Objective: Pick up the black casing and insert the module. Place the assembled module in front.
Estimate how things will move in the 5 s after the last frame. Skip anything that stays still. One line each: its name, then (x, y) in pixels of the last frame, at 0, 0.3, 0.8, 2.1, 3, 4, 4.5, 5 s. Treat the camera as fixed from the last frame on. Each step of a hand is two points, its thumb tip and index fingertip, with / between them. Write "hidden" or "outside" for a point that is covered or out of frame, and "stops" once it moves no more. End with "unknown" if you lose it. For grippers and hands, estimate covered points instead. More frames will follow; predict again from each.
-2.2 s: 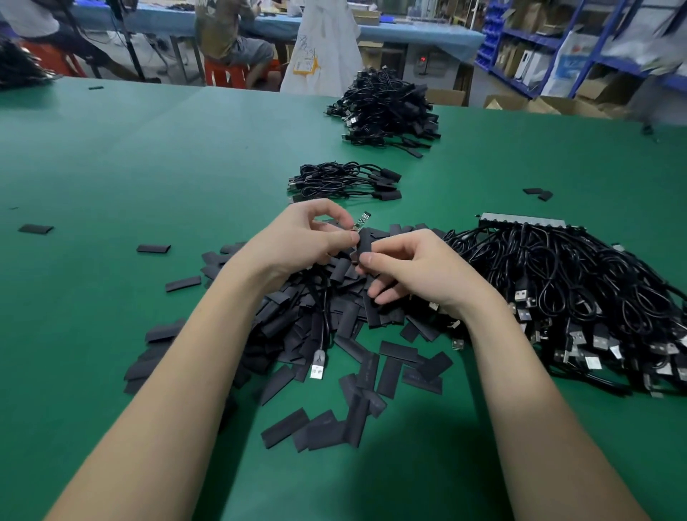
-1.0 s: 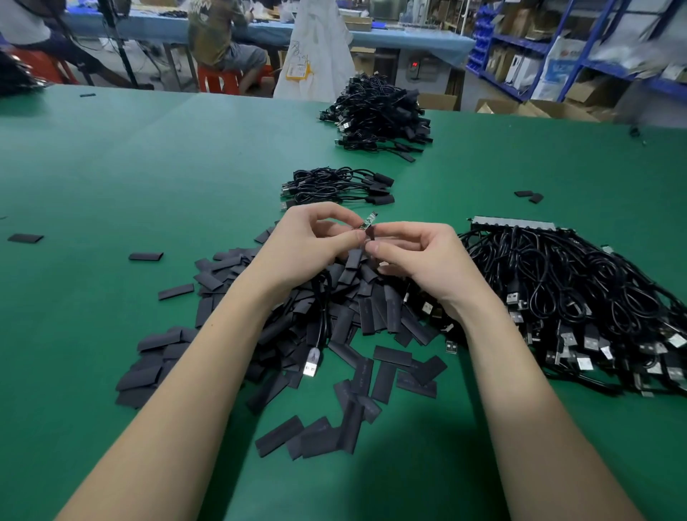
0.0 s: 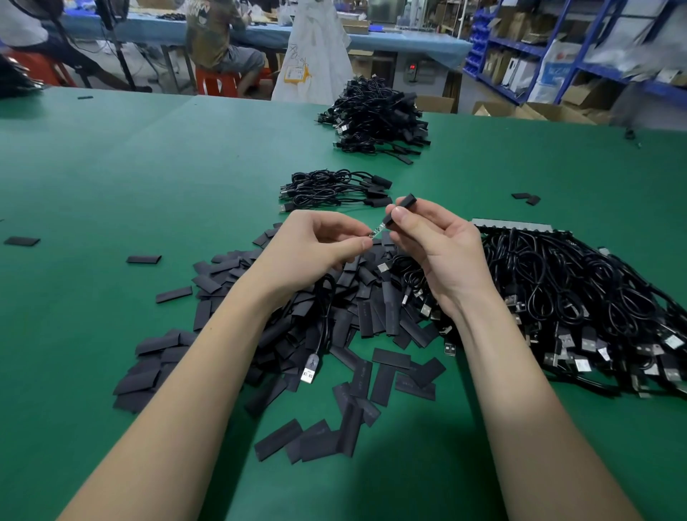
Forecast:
black USB cable with small module: (324, 302) (325, 301) (325, 302) (334, 296) (341, 292) (346, 288) (318, 228) (351, 199)
flat black casing: (400, 208) (399, 213) (399, 216) (398, 219) (390, 220) (389, 215) (398, 166) hidden
left hand: (370, 242)/(369, 237) (369, 243)/(370, 238) (370, 246)/(371, 241) (376, 248)/(365, 231) (374, 244)/(370, 233) (373, 239)/(367, 235) (363, 170)/(366, 176) (348, 202)/(344, 185)
right hand: (393, 214)/(395, 203) (398, 220)/(393, 209) (393, 221)/(394, 211) (395, 223)/(393, 216) (386, 224)/(382, 217) (388, 215)/(393, 195) (420, 204)/(410, 201) (421, 209)/(406, 208)

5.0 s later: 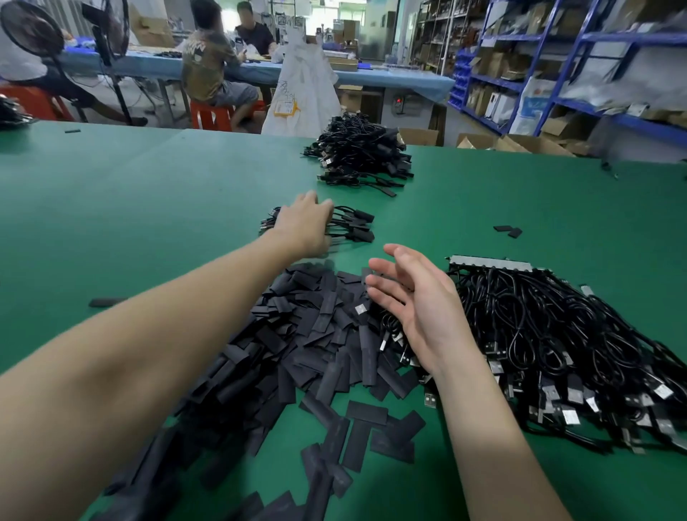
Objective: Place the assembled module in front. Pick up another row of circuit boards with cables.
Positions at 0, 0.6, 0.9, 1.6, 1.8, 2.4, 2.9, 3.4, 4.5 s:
circuit board row with black cables: (491, 285) (491, 285) (456, 279) (483, 249) (468, 238) (397, 232) (384, 253) (384, 274) (342, 244)
left hand: (328, 237)/(325, 220) (418, 237)/(413, 257) (457, 253)/(448, 262) (465, 227)/(463, 217) (440, 223)/(447, 216) (365, 220)/(369, 213) (393, 202)/(395, 217) (352, 233)/(370, 234) (329, 186)/(326, 207)
right hand: (396, 250)/(382, 249) (400, 253)/(393, 260) (469, 234)/(465, 239) (522, 255)/(529, 236) (519, 232)/(528, 221) (451, 243)/(453, 254) (373, 270)/(373, 256) (393, 245)/(409, 238) (383, 271)/(393, 262)

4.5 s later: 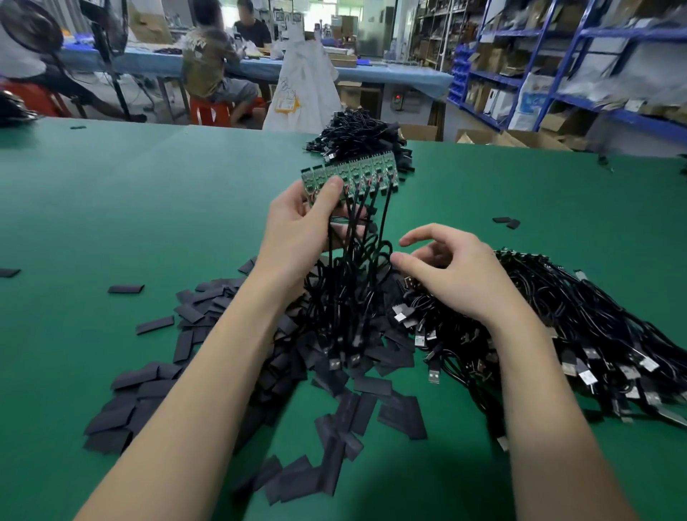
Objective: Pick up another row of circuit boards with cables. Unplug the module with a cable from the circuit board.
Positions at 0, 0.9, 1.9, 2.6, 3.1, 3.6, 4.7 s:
circuit board row with black cables: (351, 231) (343, 211) (268, 301) (274, 309) (278, 349) (268, 354) (269, 349)
black USB cable with small module: hidden (379, 258) (331, 327) (315, 340) (309, 349) (302, 353) (319, 337)
left hand: (339, 176)/(337, 196) (325, 142)/(318, 152) (281, 245)/(276, 250) (290, 234)/(283, 255) (328, 216)/(303, 264) (310, 209)/(311, 261) (324, 271)/(327, 264)
right hand: (390, 256)/(399, 248) (348, 253)/(338, 238) (330, 287)/(320, 292) (323, 259)/(329, 262) (317, 267)/(322, 268) (308, 267)/(312, 265) (344, 308)/(335, 299)

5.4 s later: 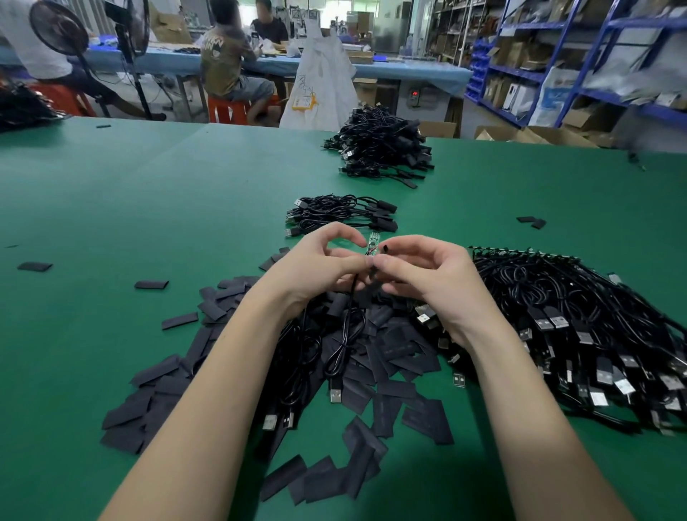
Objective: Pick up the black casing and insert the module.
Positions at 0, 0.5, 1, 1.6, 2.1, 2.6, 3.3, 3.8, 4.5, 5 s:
black USB cable with small module: (346, 328) (351, 325) (352, 323) (352, 323) (355, 314) (354, 311) (354, 314) (353, 315) (366, 314) (360, 311)
flat black casing: (383, 250) (423, 227) (421, 228) (408, 238) (414, 230) (422, 234) (423, 238) (420, 239) (425, 239) (419, 240)
left hand: (374, 260)/(366, 246) (381, 265)/(382, 256) (383, 262)/(387, 255) (381, 261)/(393, 257) (385, 251)/(387, 247) (387, 258)/(391, 251) (388, 266)/(393, 257) (386, 266)/(390, 260) (394, 262)/(395, 252) (397, 263)/(394, 253)
right hand: (376, 257)/(380, 248) (430, 220)/(428, 218) (426, 225)/(430, 220) (417, 232)/(418, 229) (410, 239)/(406, 228) (416, 242)/(413, 236) (418, 245)/(413, 232) (414, 246)/(411, 235) (420, 247)/(414, 237) (414, 246)/(408, 239)

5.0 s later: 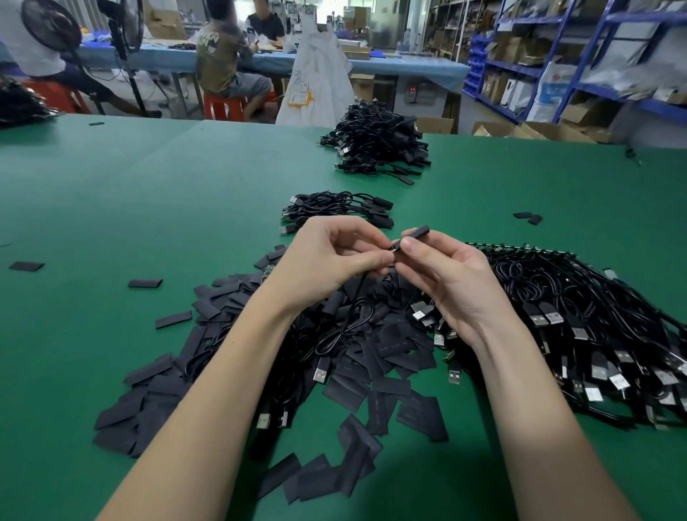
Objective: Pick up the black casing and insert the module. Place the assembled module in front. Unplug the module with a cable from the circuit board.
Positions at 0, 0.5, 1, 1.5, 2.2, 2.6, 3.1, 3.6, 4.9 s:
circuit board row with black cables: (295, 348) (295, 348) (295, 348) (295, 348) (295, 348) (295, 348) (295, 348) (295, 348) (275, 348)
black USB cable with small module: (354, 308) (354, 309) (358, 308) (359, 305) (358, 306) (357, 305) (309, 212) (357, 208) hidden
flat black casing: (413, 236) (409, 238) (407, 236) (402, 232) (399, 233) (397, 234) (386, 131) (377, 207) hidden
left hand: (391, 260)/(389, 250) (388, 262)/(382, 252) (386, 259)/(383, 250) (388, 251)/(383, 249) (388, 251)/(380, 249) (386, 252)/(378, 250) (370, 148)/(362, 145) (362, 224)/(359, 200) (324, 225)/(305, 265)
right hand: (408, 242)/(402, 235) (403, 245)/(397, 238) (398, 239)/(397, 230) (401, 228)/(408, 209) (402, 231)/(407, 214) (409, 222)/(413, 206) (434, 219)/(422, 217) (424, 228)/(413, 228) (320, 262)/(325, 264)

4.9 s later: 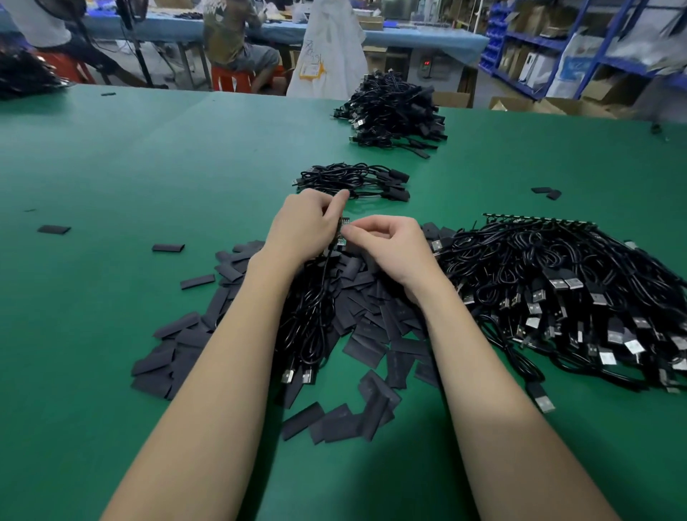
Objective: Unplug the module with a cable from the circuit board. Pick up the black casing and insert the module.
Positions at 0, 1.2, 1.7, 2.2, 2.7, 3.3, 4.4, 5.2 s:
black USB cable with small module: (324, 295) (328, 296) (338, 289) (341, 290) (342, 286) (356, 290) (359, 288) (357, 283)
flat black casing: hidden hidden hidden hidden (363, 240) (423, 187) (410, 202) (407, 202)
left hand: (343, 192)/(325, 231) (345, 175)/(328, 217) (335, 180)/(336, 206) (350, 221)/(348, 212) (363, 211)/(360, 203) (392, 216)/(390, 212) (392, 217)/(388, 212) (389, 227)/(386, 215)
right hand: (340, 228)/(345, 229) (349, 224)/(352, 223) (361, 215)/(363, 214) (378, 226)/(370, 221) (358, 253)/(363, 240) (420, 186)/(416, 187) (409, 201)/(404, 200) (404, 199)/(400, 201)

